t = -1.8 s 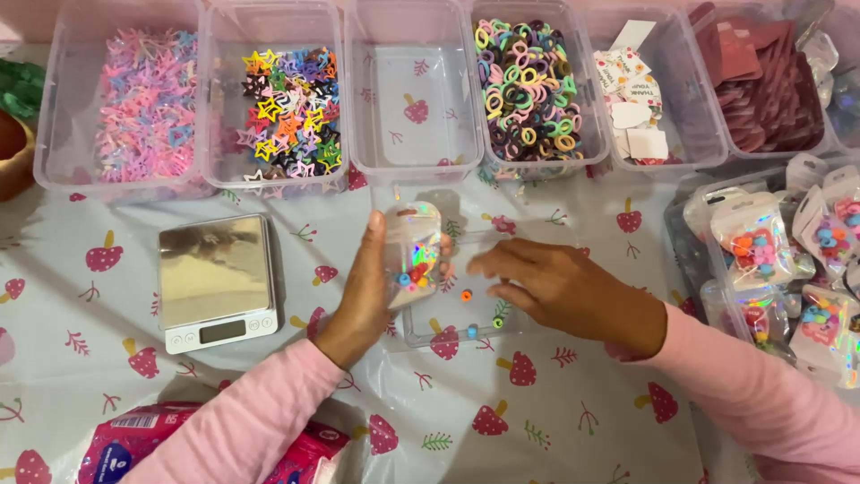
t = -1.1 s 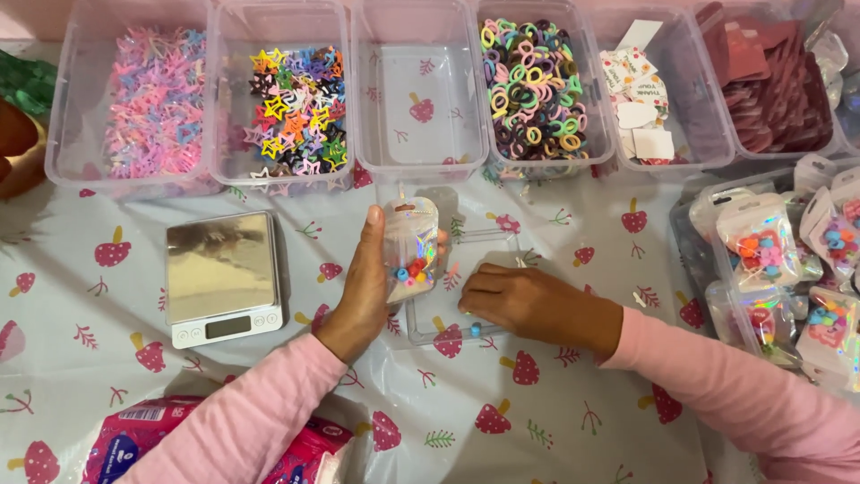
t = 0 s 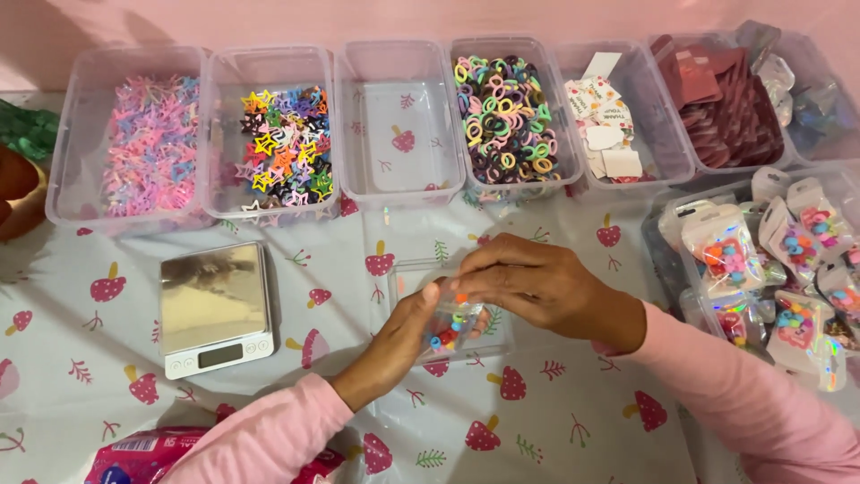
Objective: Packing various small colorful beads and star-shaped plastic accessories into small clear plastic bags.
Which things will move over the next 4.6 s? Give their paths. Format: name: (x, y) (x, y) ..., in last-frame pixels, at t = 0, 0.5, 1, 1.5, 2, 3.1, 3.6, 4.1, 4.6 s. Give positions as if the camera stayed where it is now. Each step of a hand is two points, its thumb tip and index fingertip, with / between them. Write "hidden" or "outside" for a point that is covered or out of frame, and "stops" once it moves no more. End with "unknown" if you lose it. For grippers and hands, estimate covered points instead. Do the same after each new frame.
holographic pouch of colorful beads: (453, 320) (402, 280) (432, 267) (542, 204) (490, 280) (427, 290) (464, 286) (463, 276) (460, 287)
round red sticker: hidden hidden hidden hidden (533, 237) (436, 247) hidden hidden hidden
left hand: (433, 283)/(487, 307) (382, 253)/(426, 261) (426, 234)/(465, 235) (559, 150)/(590, 187) (479, 243)/(530, 265) (391, 254)/(433, 248) (465, 261)/(501, 255) (492, 284)/(486, 270) (473, 282)/(474, 280)
right hand: (479, 292)/(456, 286) (493, 239)/(479, 231) (608, 132)/(606, 118) (588, 137)/(584, 136) (556, 218)/(546, 214) (457, 253)/(424, 227) (487, 293)/(475, 290) (494, 283)/(479, 276) (492, 283)/(487, 254)

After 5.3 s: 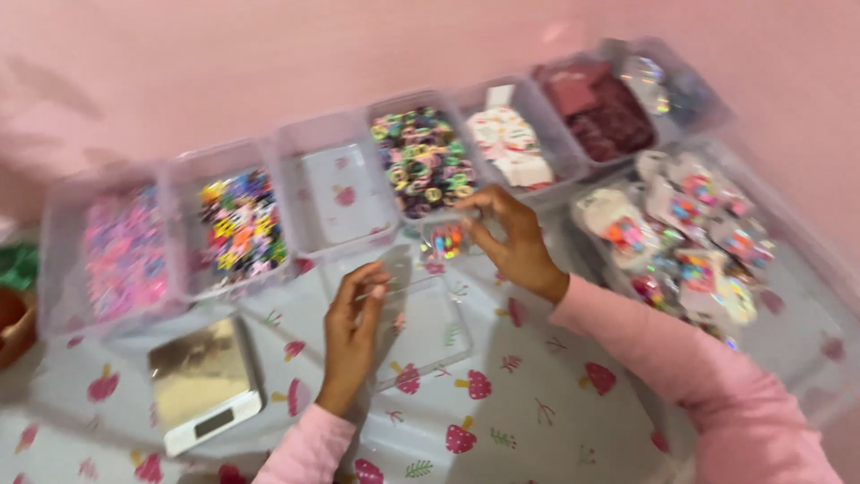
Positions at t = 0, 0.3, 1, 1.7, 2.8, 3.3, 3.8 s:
holographic pouch of colorful beads: (446, 237) (637, 186) (682, 200) (680, 209) stops
clear holographic zip pouch: hidden hidden hidden hidden (647, 80) (647, 33) (443, 300)
left hand: (377, 289)/(379, 264) (384, 291)/(387, 271) (387, 293)/(391, 274) (389, 313)/(394, 303) (516, 236)/(523, 236) (575, 195)/(578, 165) (434, 300)/(430, 271)
right hand: (465, 219)/(460, 204) (669, 184)/(676, 148) (715, 190)/(703, 175) (677, 108)/(667, 103) (603, 82)/(614, 65) (664, 53)/(671, 48) (478, 301)/(461, 314)

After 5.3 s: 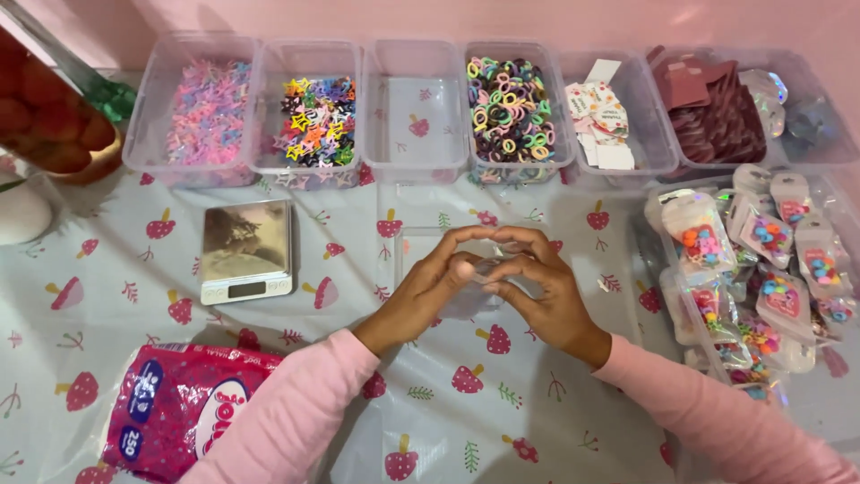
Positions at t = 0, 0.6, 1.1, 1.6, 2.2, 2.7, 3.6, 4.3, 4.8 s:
clear holographic zip pouch: (481, 263) (494, 273) (491, 283) (473, 283) (216, 154) (243, 166) (251, 154) (248, 163) (277, 159)
left hand: (472, 254)/(493, 224) (487, 273)/(514, 259) (502, 298)/(518, 269) (496, 309)/(505, 263) (240, 152)/(216, 130) (254, 163)/(241, 142) (261, 155)/(260, 141) (242, 152)/(244, 133) (281, 160)/(286, 142)
right hand: (489, 282)/(488, 277) (482, 289)/(476, 285) (479, 299)/(478, 300) (475, 303)/(481, 288) (386, 144)/(376, 135) (336, 141)/(319, 119) (320, 141)/(303, 131) (330, 135)/(323, 125) (396, 219)/(391, 214)

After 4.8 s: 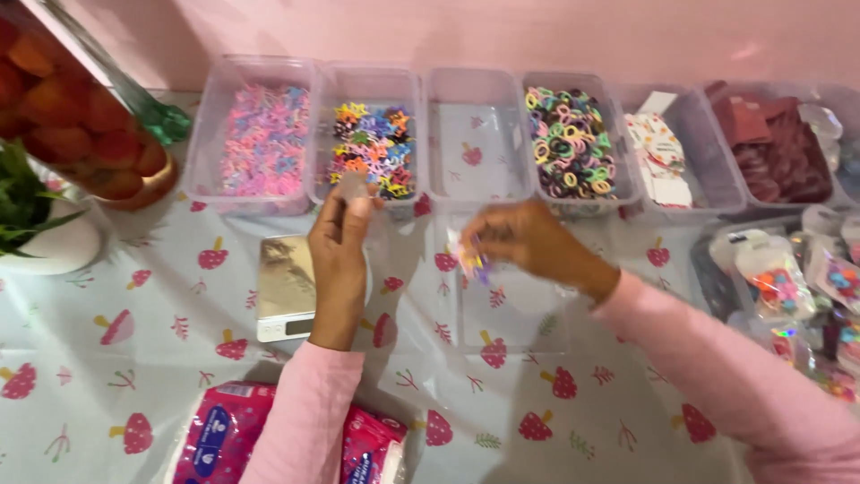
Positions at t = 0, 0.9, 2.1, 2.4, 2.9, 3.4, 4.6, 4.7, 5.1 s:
clear holographic zip pouch: (355, 195) (326, 199) (528, 278) (552, 299) (542, 318) (527, 280) (528, 280) (516, 270) (514, 269)
pink star hair clip: hidden (535, 319) (538, 333) (579, 295) hidden hidden (519, 307) (517, 305) (510, 297)
purple star hair clip: (480, 270) (526, 307) (526, 307) (526, 307) (526, 307) (526, 307) (526, 307) (526, 307) (533, 324)
white star hair clip: (456, 247) (489, 312) stops
yellow star hair clip: (473, 261) (444, 181) hidden hidden hidden hidden hidden hidden hidden
left hand: (361, 197)/(362, 177) (327, 193)/(331, 178) (532, 278)/(543, 252) (558, 305)/(569, 282) (563, 305)/(577, 291) (527, 269)/(546, 269) (525, 264)/(548, 264) (513, 252)/(537, 251) (511, 256)/(534, 258)
right hand: (468, 256)/(463, 250) (451, 172)/(435, 167) (538, 328)/(526, 324) (579, 291)/(581, 287) (570, 297)/(556, 292) (564, 298)/(559, 279) (568, 290)/(565, 290) (550, 295)/(541, 291) (541, 317)/(524, 317)

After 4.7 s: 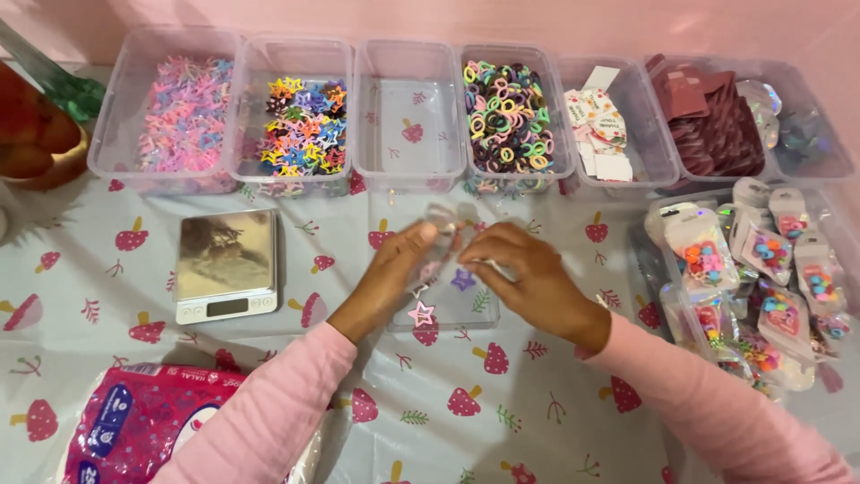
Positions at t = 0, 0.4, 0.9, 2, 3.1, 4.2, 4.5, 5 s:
clear holographic zip pouch: (438, 242) (436, 241) (450, 266) (430, 245) (415, 233) (447, 268) (449, 264) (438, 261)
light pink star hair clip: (422, 313) (422, 313) (422, 313) (422, 313) (426, 310) (451, 265) (443, 269) (435, 269)
purple star hair clip: (462, 280) (468, 300) (460, 246) (417, 271) (409, 258) hidden hidden hidden
white star hair clip: (419, 289) (419, 289) hidden (463, 244) (413, 253) (444, 289) (439, 291) (431, 286)
left hand: (432, 223)/(461, 223) (430, 227)/(458, 231) (462, 244)/(481, 265) (430, 223)/(460, 232) (414, 218)/(439, 208) (442, 235)/(485, 252) (437, 231)/(479, 245) (424, 240)/(462, 248)
right hand: (470, 266)/(460, 262) (476, 293)/(459, 293) (474, 248)/(462, 244) (489, 257)/(465, 252) (442, 315)/(423, 320) (470, 257)/(459, 240) (465, 261)/(454, 240) (603, 118)/(602, 108)

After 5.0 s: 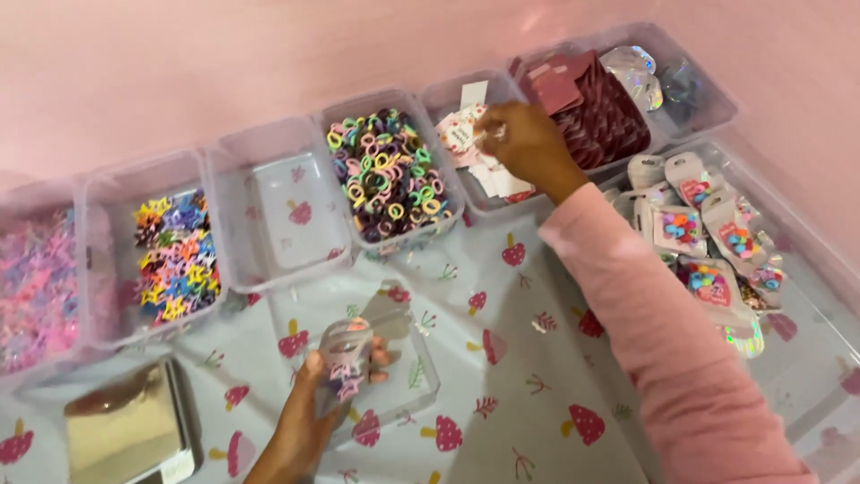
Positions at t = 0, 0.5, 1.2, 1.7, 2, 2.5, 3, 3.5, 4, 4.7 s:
clear holographic zip pouch: (344, 363) (436, 255) (363, 377) (346, 409) (353, 402) (363, 410) (364, 412) (373, 420) (374, 406) (391, 412)
light pink star hair clip: (344, 372) (437, 256) (385, 338) (328, 427) (334, 424) (348, 428) (352, 428) (362, 435) (364, 418) hidden
white star hair clip: (348, 389) (434, 281) (391, 357) (346, 436) (346, 433) (361, 444) (368, 443) (383, 451) (380, 431) (382, 443)
round pale pink sticker: hidden (489, 180) (389, 304) (362, 362) (357, 380) (358, 399) (363, 400) (372, 407) (373, 394) (393, 398)
left hand: (316, 353)/(371, 332) (416, 229)/(463, 243) (333, 364)/(401, 344) (304, 397)/(392, 375) (313, 387)/(394, 372) (324, 383)/(394, 366) (331, 372)/(402, 386) (340, 378)/(408, 369) (342, 386)/(407, 376) (365, 390)/(395, 417)
right hand: (477, 142)/(475, 131) (500, 202)/(500, 177) (421, 288)/(419, 268) (394, 339)/(380, 337) (384, 366)/(364, 371) (378, 395)/(363, 381) (382, 399)/(366, 386) (383, 411)/(365, 392) (384, 381)/(369, 367) (406, 372)/(394, 370)

